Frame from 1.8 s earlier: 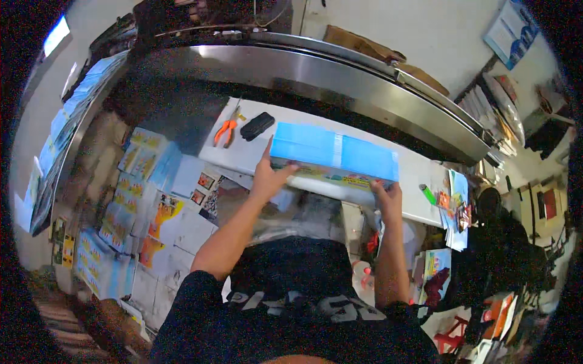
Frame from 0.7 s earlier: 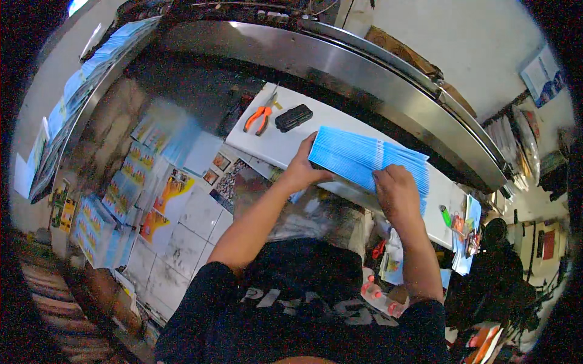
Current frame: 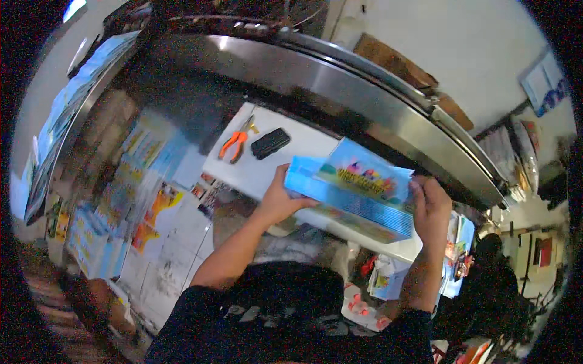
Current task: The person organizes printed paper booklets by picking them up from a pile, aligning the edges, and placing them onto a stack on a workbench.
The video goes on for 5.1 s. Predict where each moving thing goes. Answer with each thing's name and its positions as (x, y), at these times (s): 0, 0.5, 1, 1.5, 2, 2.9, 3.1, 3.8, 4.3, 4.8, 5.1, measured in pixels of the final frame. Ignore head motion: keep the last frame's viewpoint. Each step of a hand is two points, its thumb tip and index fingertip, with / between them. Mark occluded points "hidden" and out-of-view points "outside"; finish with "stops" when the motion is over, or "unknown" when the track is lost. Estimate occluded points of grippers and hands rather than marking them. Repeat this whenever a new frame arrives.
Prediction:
stack of blue booklets: (348, 202) (364, 189) (321, 176) (337, 184) (333, 189) (348, 190) (357, 191) (366, 188) (364, 182) (384, 207) (369, 204)
blue and yellow printed booklet: (366, 177) (474, 192) (354, 193) (340, 205) hidden hidden hidden hidden hidden (344, 210) (342, 205)
left hand: (312, 204)/(292, 165) (307, 197)/(291, 163) (314, 195)/(293, 159) (316, 198)/(294, 160) (318, 198)/(302, 156) (311, 196)/(300, 162) (309, 196)/(298, 162) (296, 195)/(280, 160) (296, 199)/(280, 162) (296, 168)/(296, 167) (304, 163)/(294, 167)
right hand: (415, 187)/(414, 185) (481, 192)/(470, 197) (387, 192)/(393, 193) (373, 205)/(381, 201) (373, 211)/(377, 171) (400, 216)/(406, 171) (409, 222)/(420, 185) (390, 224)/(411, 195) (392, 220)/(411, 195) (386, 216)/(401, 205) (388, 207)/(397, 204)

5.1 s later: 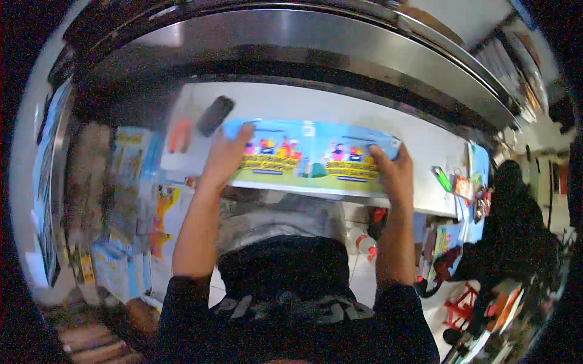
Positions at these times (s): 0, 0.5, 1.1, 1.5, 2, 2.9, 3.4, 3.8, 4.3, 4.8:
stack of blue booklets: (310, 159) (310, 145) (293, 148) stops
blue and yellow printed booklet: (310, 159) (309, 143) (299, 144) (300, 140) (293, 144) (306, 128) outside (116, 52) stops
blue and yellow printed booklet: hidden hidden hidden hidden hidden hidden (311, 146) (311, 146) (311, 146) (296, 133)
left hand: (250, 125)/(247, 131) (267, 117)/(246, 132) (203, 136)/(210, 136) (227, 161)/(220, 154) (231, 159)/(225, 152) (258, 161)/(237, 126) (252, 163)/(239, 131) (245, 156)/(237, 130) (254, 148)/(244, 118) (267, 169)/(247, 123)
right hand: (371, 148)/(385, 141) (362, 146)/(388, 117) (333, 179)/(323, 147) (342, 137)/(350, 132) (337, 168)/(341, 141) (337, 89)/(334, 71) outside (320, 136)/(312, 103) (332, 186)/(327, 147) (375, 107)/(375, 94)

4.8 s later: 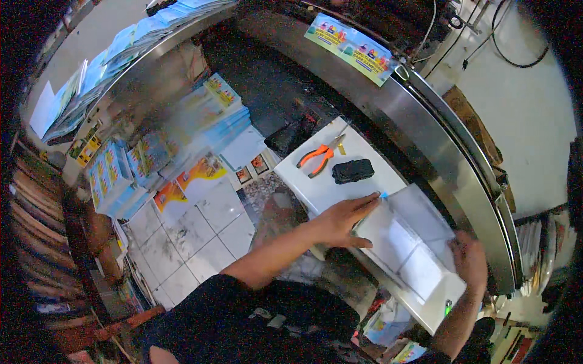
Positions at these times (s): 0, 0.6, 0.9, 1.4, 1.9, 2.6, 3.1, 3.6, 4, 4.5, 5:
blue and yellow printed booklet: (412, 238) (456, 142) (352, 49) (352, 49) (352, 49) (352, 49) hidden hidden hidden hidden hidden
blue and yellow printed booklet: hidden (402, 242) (402, 242) (400, 236) (480, 170) (350, 48) (350, 48) (350, 48) (350, 48) hidden hidden
blue and yellow printed booklet: hidden hidden hidden hidden (402, 240) (402, 240) (432, 218) (455, 142) (351, 48) stops
blue and yellow printed booklet: hidden hidden hidden hidden hidden hidden hidden (400, 240) (400, 240) (412, 236) (473, 148)
right hand: (454, 248)/(458, 239) (458, 185)/(460, 170) (393, 279)/(406, 248) (397, 278)/(409, 249) (510, 195)/(512, 182) (392, 278)/(407, 249) (482, 226)/(482, 215) (454, 189)/(456, 177) (393, 283)/(407, 255) (452, 254)/(452, 244) (470, 176)/(467, 161)

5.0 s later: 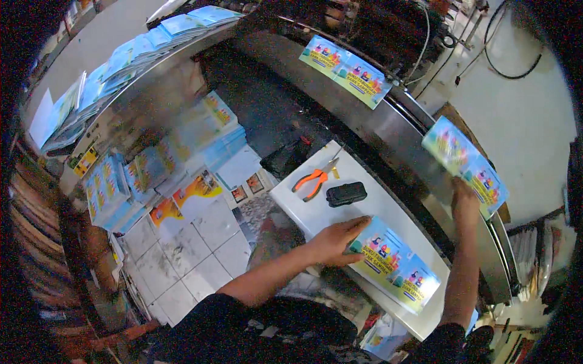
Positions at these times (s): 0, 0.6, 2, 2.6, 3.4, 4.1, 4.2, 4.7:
blue and yellow printed booklet: (465, 167) (450, 132) (343, 70) (343, 70) (343, 70) hidden hidden hidden
blue and yellow printed booklet: (394, 264) (394, 264) (394, 264) (392, 259) (345, 71) stops
blue and yellow printed booklet: hidden hidden hidden hidden (391, 266) (386, 257) (385, 257) (414, 252)
left hand: (359, 257)/(367, 218) (359, 254)/(363, 218) (360, 257)/(367, 220) (348, 272)/(363, 221) (349, 268)/(366, 224) stops
right hand: (462, 193)/(459, 179) (469, 145)/(474, 132) (391, 285)/(409, 248) (396, 295)/(401, 273) (439, 235)/(442, 216) (392, 301)/(409, 274) (391, 301)/(409, 273) (463, 245)/(463, 234)

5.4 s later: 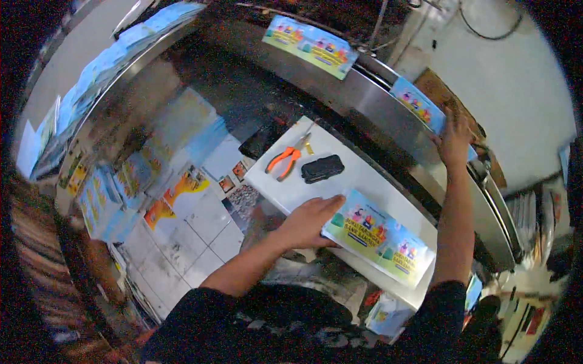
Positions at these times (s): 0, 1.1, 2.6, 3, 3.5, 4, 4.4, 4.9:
blue and yellow printed booklet: (428, 114) (415, 103) (388, 244) (521, 105) (308, 48) stops
blue and yellow printed booklet: (378, 238) (378, 238) (378, 238) (378, 238) (378, 238) (375, 234) (395, 218) (299, 49)
left hand: (331, 244)/(341, 198) (332, 244)/(339, 199) (334, 223)/(342, 214) (315, 193)/(319, 185) (332, 197)/(331, 184) (340, 226)/(343, 194) (344, 235)/(347, 192) (341, 227)/(343, 191)
right hand: (437, 135)/(450, 111) (432, 116)/(435, 107) (415, 277)/(419, 259) (501, 170)/(509, 150) (386, 241)/(397, 214) (388, 274)/(392, 249) (443, 193)/(443, 184) (422, 183)/(424, 166)

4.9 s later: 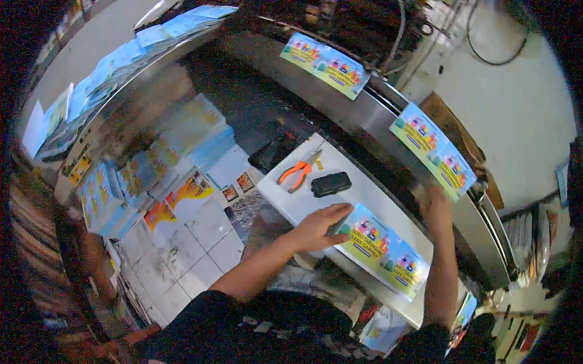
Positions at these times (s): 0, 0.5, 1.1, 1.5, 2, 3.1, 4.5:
blue and yellow printed booklet: (383, 251) (383, 251) (476, 114) (432, 151) (432, 151) (432, 151) hidden
blue and yellow printed booklet: hidden hidden (378, 251) (378, 251) (376, 243) (410, 128) (410, 128)
left hand: (345, 239)/(349, 205) (345, 237)/(352, 207) (344, 234)/(352, 207) (342, 233)/(350, 207) (347, 232)/(350, 207) (342, 225)/(346, 205) (343, 233)/(347, 205)
right hand: (423, 201)/(426, 185) (379, 286)/(390, 258) (497, 161)/(498, 142) (406, 238)/(409, 223) (386, 281)/(395, 255) (374, 291)/(382, 269) (425, 248)/(426, 238)

